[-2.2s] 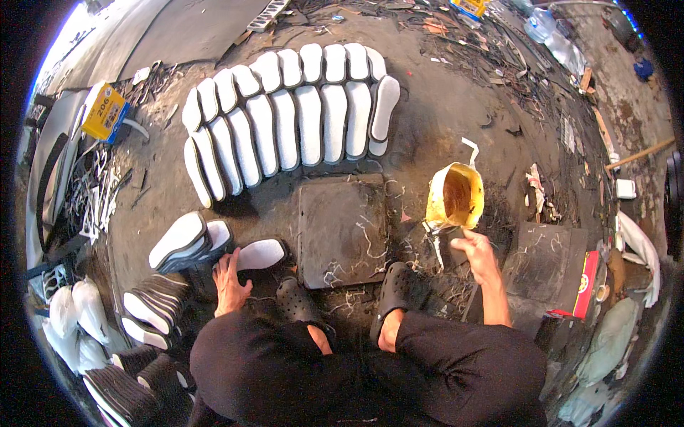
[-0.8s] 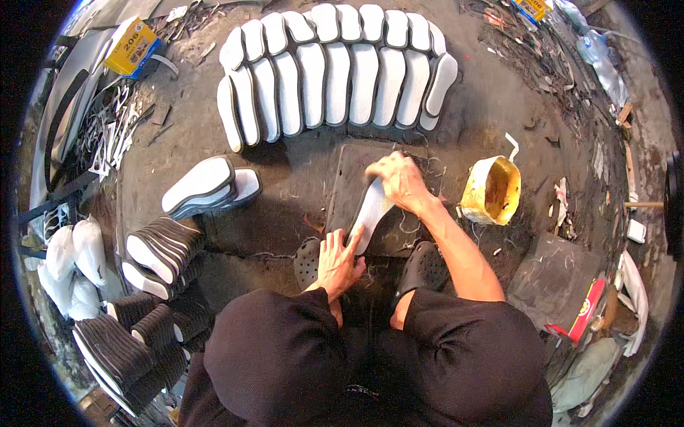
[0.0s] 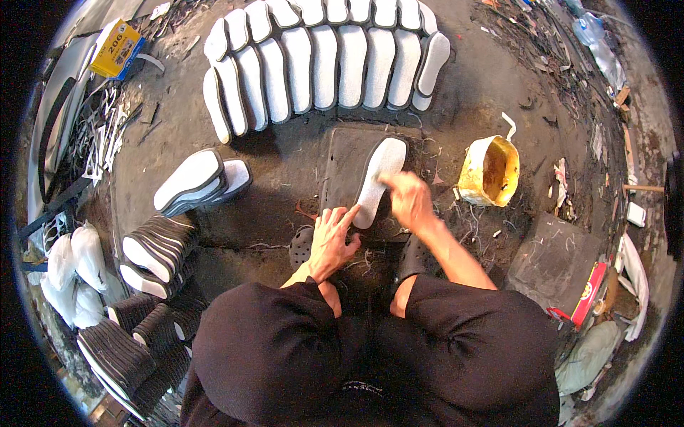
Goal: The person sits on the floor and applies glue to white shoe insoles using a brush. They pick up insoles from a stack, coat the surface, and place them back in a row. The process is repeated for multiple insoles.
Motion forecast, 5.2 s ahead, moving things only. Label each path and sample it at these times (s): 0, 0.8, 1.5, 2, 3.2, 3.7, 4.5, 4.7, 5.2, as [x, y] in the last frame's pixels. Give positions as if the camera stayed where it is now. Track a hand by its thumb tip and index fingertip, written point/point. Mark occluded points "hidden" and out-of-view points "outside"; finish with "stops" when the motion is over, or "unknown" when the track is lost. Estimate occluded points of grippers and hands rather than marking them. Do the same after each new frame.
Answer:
wide glue brush: [386, 179] [390, 137] [500, 166] [509, 212] [496, 203] [398, 146] [391, 184] [397, 144] [380, 193]
white insole with black rim: [379, 181] [376, 181] [378, 182] [419, 53] [410, 54] stops
white insole with black rim: [187, 179] [187, 179] [187, 179] [187, 179] [180, 176] [370, 182] [372, 191] [373, 183] [373, 184]
left hand: [356, 238]/[359, 204] [361, 236]/[354, 208] [370, 231]/[354, 188] [413, 104]/[381, 66] [176, 199]/[169, 160] [377, 217]/[366, 188] [361, 248]/[362, 211] [362, 240]/[362, 202] [354, 240]/[352, 208]
right hand: [396, 189]/[382, 180] [393, 145]/[382, 140] [495, 174]/[501, 159] [512, 222]/[517, 211] [515, 202]/[514, 189] [405, 149]/[406, 142] [401, 188]/[389, 175] [403, 154]/[395, 141] [390, 201]/[386, 189]

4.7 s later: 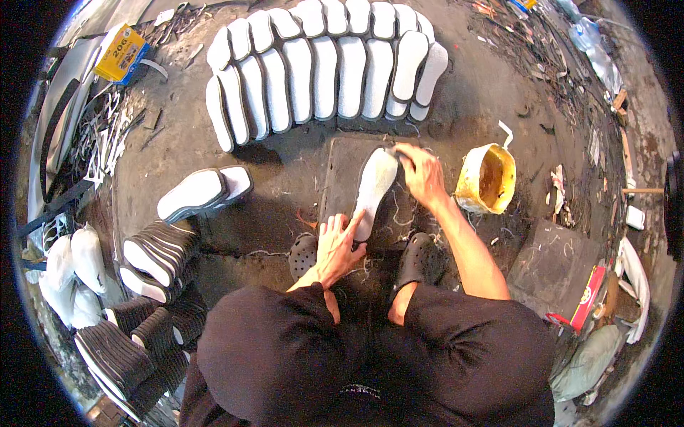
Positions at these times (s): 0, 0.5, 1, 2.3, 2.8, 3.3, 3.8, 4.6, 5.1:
wide glue brush: [397, 154] [380, 202] [385, 148] [356, 200] [358, 223] [474, 186] [496, 199] [512, 172] [421, 158]
white insole with black rim: [373, 192] [373, 193] [377, 193] [376, 189] [376, 189] [373, 193] [381, 61] stops
white insole with black rim: [190, 193] [190, 193] [190, 193] [190, 193] [190, 193] [190, 193] [190, 193] [197, 190] [359, 185]
left hand: [362, 248]/[363, 211] [354, 248]/[353, 216] [362, 247]/[355, 216] [316, 241]/[304, 218] [314, 241]/[304, 218] [372, 244]/[349, 199] [385, 113]/[350, 76] [188, 217]/[179, 180] [377, 212]/[358, 186]
right hand: [403, 164]/[395, 151] [390, 209]/[386, 198] [384, 159]/[371, 153] [363, 211]/[355, 201] [369, 229]/[355, 223] [475, 187]/[476, 172] [504, 201]/[506, 189] [526, 176]/[523, 171] [431, 164]/[432, 156]

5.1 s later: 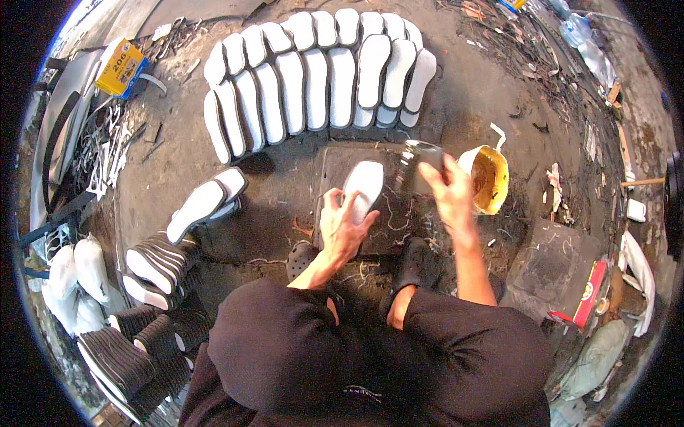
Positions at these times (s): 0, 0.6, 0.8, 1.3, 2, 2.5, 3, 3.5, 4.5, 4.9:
wide glue brush: [420, 164] [356, 186] [390, 169] [390, 176] [348, 201] [351, 252] [494, 194] [485, 211] [479, 212] [390, 185]
white insole with black rim: [361, 192] [366, 214] [374, 209] [372, 203] [370, 205] [375, 202] [375, 203] [351, 70] stops
white insole with black rim: [195, 210] [195, 210] [195, 210] [195, 210] [195, 210] [195, 210] [195, 210] [195, 210] [283, 171] [374, 203]
left hand: [380, 218]/[360, 194] [364, 264]/[362, 227] [366, 263]/[364, 226] [364, 256]/[364, 222] [358, 257]/[353, 231] [323, 243]/[319, 228] [369, 251]/[351, 213] [364, 118]/[330, 91] [288, 211]/[273, 185] [371, 257]/[365, 221]
right hand: [429, 170]/[430, 163] [370, 185]/[356, 184] [398, 179]/[387, 169] [399, 188]/[389, 177] [360, 191]/[350, 188] [363, 254]/[351, 246] [496, 206]/[500, 193] [491, 218]/[496, 206] [475, 216]/[475, 202] [393, 184]/[397, 175]

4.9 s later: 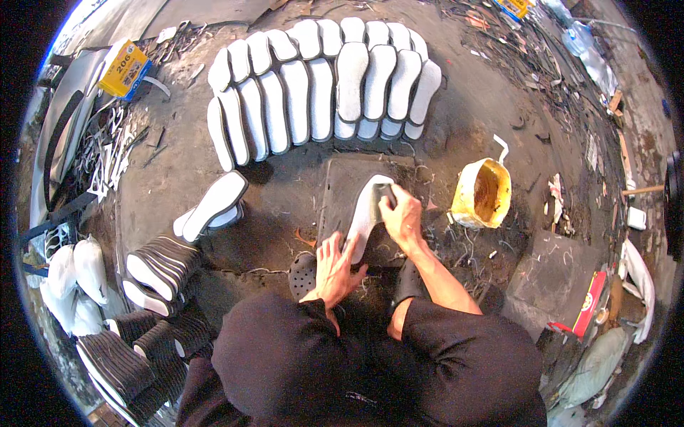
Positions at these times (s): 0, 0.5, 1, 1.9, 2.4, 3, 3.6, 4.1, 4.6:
wide glue brush: [382, 196] [380, 174] [394, 176] [376, 171] [375, 235] [405, 187] [366, 196] [368, 258] [485, 214]
left hand: [364, 269]/[357, 233] [358, 272]/[357, 239] [361, 263]/[362, 230] [360, 260]/[351, 231] [318, 239]/[308, 220] [357, 258]/[334, 219] [309, 253]/[289, 225] [330, 236]/[312, 209] [360, 256]/[346, 216]
right hand: [385, 195]/[389, 186] [392, 185]/[377, 178] [404, 184]/[394, 175] [384, 178]/[372, 174] [374, 243]/[367, 234] [410, 193]/[407, 179] [370, 206]/[357, 196] [381, 266]/[369, 255] [485, 226]/[488, 214]

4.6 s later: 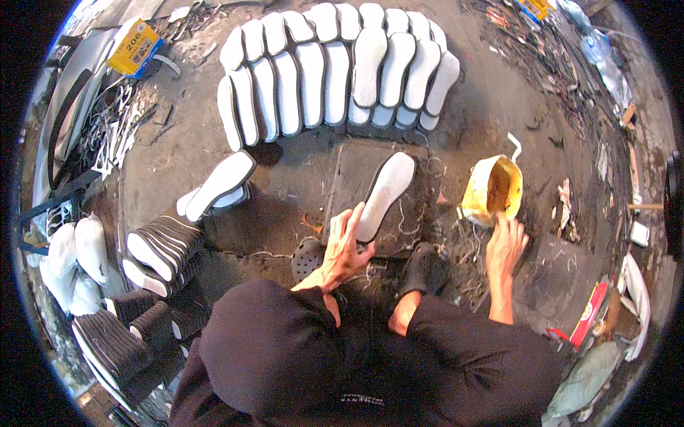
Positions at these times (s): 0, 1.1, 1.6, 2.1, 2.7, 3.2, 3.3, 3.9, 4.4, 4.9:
wide glue brush: [499, 213] [506, 185] [497, 224] [393, 188] [400, 187] [399, 187] [376, 226] [375, 164] [366, 238] [502, 217]
white insole with black rim: [384, 195] [344, 70] stops
white insole with black rim: [219, 185] [230, 180] [286, 173] [377, 208] [379, 208] [385, 194] [386, 191] [381, 199] [385, 193] [378, 185]
white insole with black rim: hidden hidden [307, 190] [303, 207] stops
left hand: [370, 244]/[360, 203] [215, 212]/[203, 177] [304, 207]/[282, 184] [372, 260]/[366, 221] [363, 266]/[366, 228] [359, 249]/[368, 217] [356, 247]/[367, 217] [365, 249]/[368, 217] [336, 227]/[333, 205] [358, 235]/[339, 196]
right hand: [498, 226]/[502, 213] [505, 182]/[511, 174] [496, 231]/[493, 224] [400, 183]/[402, 180] [411, 198]/[396, 186] [407, 199]/[397, 187] [395, 233]/[381, 221] [389, 166]/[376, 161] [379, 239]/[369, 230] [500, 228]/[503, 214]

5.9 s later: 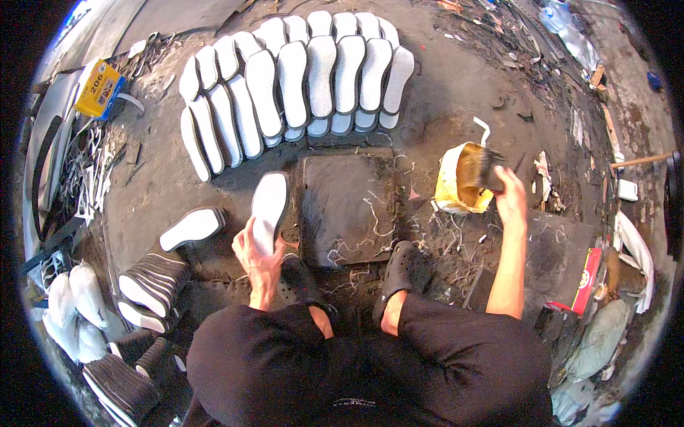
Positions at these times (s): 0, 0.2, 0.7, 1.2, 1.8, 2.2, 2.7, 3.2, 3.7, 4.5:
wide glue brush: [484, 170] [475, 210] [361, 183] [359, 167] [352, 222] [360, 186] [348, 160] [331, 174] [350, 171] [335, 231]
white insole with black rim: [267, 212] [325, 194] [344, 213] [348, 211] [349, 207] [346, 205] [349, 206] [345, 210] [350, 207] [348, 202]
left hand: [277, 243]/[251, 218] [331, 233]/[312, 206] [347, 267]/[336, 231] [345, 267]/[338, 232] [334, 265]/[330, 235] [335, 260]/[327, 231] [340, 259]/[337, 238] [341, 257]/[339, 242] [343, 256]/[341, 242] [334, 267]/[334, 252]
right hand: [495, 170]/[491, 164] [483, 209]/[482, 203] [360, 183]/[365, 175] [368, 175]/[353, 169] [366, 228]/[351, 221] [360, 191]/[358, 178] [356, 171]/[342, 163] [342, 184]/[332, 175] [353, 177]/[344, 174] [347, 237]/[332, 228]

